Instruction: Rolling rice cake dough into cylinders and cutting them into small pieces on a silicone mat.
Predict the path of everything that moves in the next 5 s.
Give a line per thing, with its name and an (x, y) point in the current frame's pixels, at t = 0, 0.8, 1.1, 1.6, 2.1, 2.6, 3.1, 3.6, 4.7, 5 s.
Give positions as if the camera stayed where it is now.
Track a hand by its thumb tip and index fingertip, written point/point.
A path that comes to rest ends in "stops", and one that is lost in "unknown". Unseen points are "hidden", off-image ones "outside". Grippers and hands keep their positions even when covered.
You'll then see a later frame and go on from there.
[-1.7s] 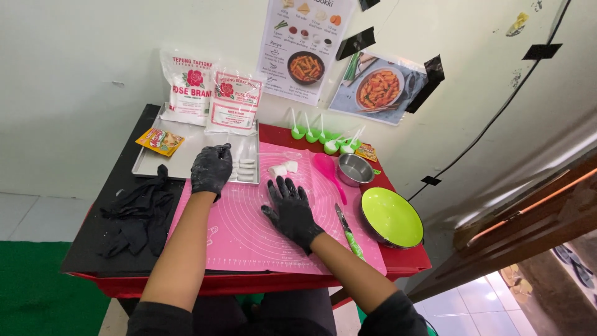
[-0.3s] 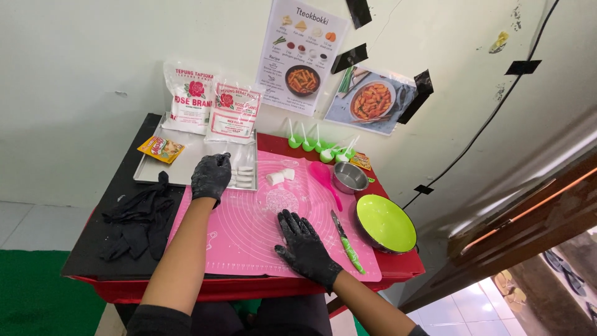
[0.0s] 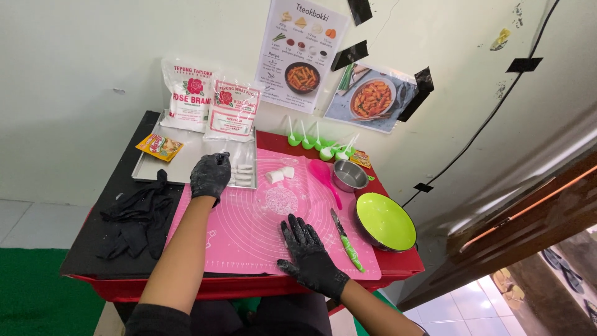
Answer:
right hand: (279, 262)/(281, 224) (266, 239)/(264, 214) (261, 225)/(258, 201) (255, 200)/(256, 177) (259, 212)/(256, 188) (267, 258)/(260, 227) (279, 222)/(275, 194) (252, 196)/(258, 172) (253, 233)/(257, 202) (252, 207)/(262, 180)

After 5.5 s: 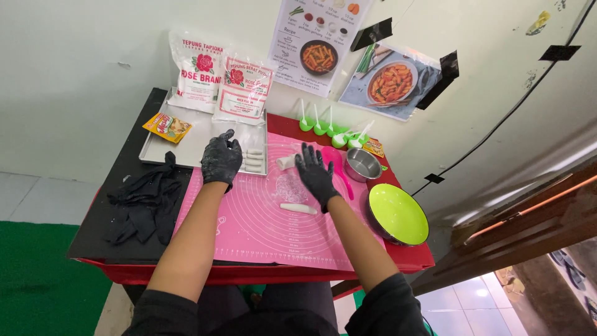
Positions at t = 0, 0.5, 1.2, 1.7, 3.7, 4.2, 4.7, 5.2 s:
long white dough rope: (298, 208) (293, 212) (287, 217) (298, 205) (298, 205) (284, 210) (299, 223) (294, 209)
right hand: (295, 157)/(301, 144) (277, 199)/(280, 175) (281, 200)/(284, 173) (300, 153)/(302, 140) (328, 153)/(320, 145) (283, 211)/(282, 184) (339, 191)/(335, 174) (288, 183)/(293, 159)

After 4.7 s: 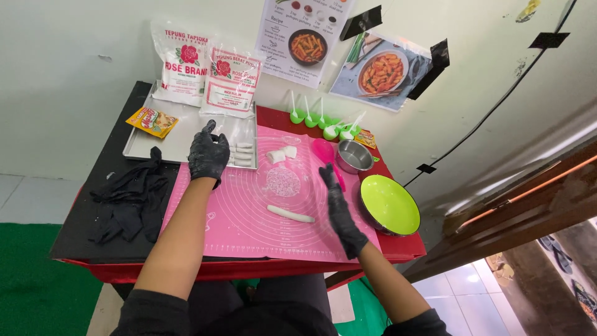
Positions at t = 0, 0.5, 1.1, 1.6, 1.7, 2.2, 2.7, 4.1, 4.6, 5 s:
long white dough rope: (290, 215) (285, 201) (305, 200) (307, 215) (307, 214) (285, 195) (290, 197) (285, 208) (288, 200) (275, 200)
right hand: (328, 182)/(325, 165) (278, 175)/(283, 151) (248, 168)/(258, 145) (254, 221)/(257, 188) (254, 217)/(257, 185) (266, 143)/(279, 125) (284, 152)/(296, 138) (279, 181)/(283, 158) (301, 147)/(302, 135) (263, 170)/(268, 148)

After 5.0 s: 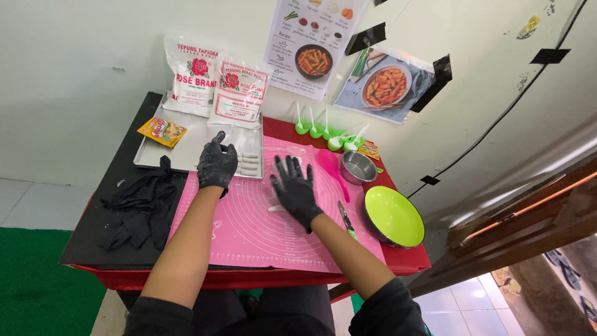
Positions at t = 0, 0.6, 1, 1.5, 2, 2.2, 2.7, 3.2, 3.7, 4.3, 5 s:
long white dough rope: (281, 208) (280, 202) (304, 216) (291, 220) (287, 210) (286, 206) (282, 204) (290, 192) (305, 194) (291, 192) (284, 192)
right hand: (270, 178)/(275, 157) (261, 161)/(270, 144) (247, 203)/(252, 172) (296, 200)/(301, 174) (252, 176)/(258, 149) (268, 153)/(277, 136) (282, 196)/(287, 170) (308, 139)/(307, 136) (250, 178)/(251, 151) (295, 154)/(298, 140) (292, 197)/(292, 174)

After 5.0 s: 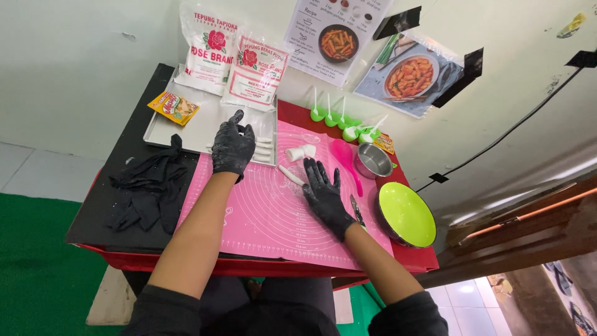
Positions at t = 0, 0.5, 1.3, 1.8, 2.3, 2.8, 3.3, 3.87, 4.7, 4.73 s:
long white dough rope: (297, 179) (304, 183) (303, 180) (286, 173) (304, 176) (299, 174) (306, 173) stops
left hand: (248, 126)/(241, 114) (247, 126)/(241, 113) (247, 127)/(240, 111) (248, 128)/(241, 112) (249, 128)/(241, 111) (250, 129)/(242, 112) (254, 132)/(248, 115) (297, 149)/(290, 146) (301, 158)/(293, 149) (301, 158)/(294, 150)
right hand: (304, 186)/(305, 161) (338, 158)/(338, 140) (315, 134)/(325, 125) (286, 160)/(299, 132) (325, 129)/(338, 115) (302, 159)/(314, 135) (328, 127)/(334, 117) (300, 158)/(306, 148) stops

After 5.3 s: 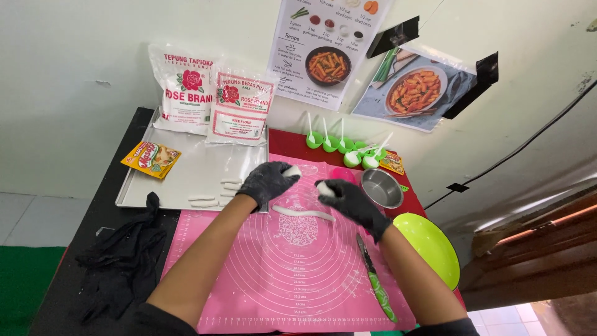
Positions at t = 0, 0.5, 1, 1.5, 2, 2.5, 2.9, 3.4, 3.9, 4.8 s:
long white dough rope: (304, 213) (292, 212) (283, 207) (304, 209) (298, 200) (306, 200) (299, 201) (298, 197) (305, 199) (308, 195)
short cylindrical white dough chunk: (291, 172) (280, 146) (272, 140) (269, 137) (271, 140) (269, 137) (267, 138) (264, 136) stops
small irregular white dough lump: (326, 189) (284, 266) stops
left hand: (299, 179)/(294, 171) (289, 150)/(282, 143) (283, 142)/(274, 134) (281, 139)/(272, 133) (280, 141)/(272, 134) (280, 140)/(271, 134) (279, 139)/(270, 132) (276, 137)/(268, 130) stops
right hand: (315, 199)/(319, 185) (292, 210)/(290, 191) (277, 181)/(281, 158) (302, 169)/(306, 153) (295, 171)/(300, 151) (315, 176)/(317, 158) (295, 176)/(299, 154) (283, 152)/(289, 137) (281, 177)/(285, 155) (317, 170)/(319, 153)

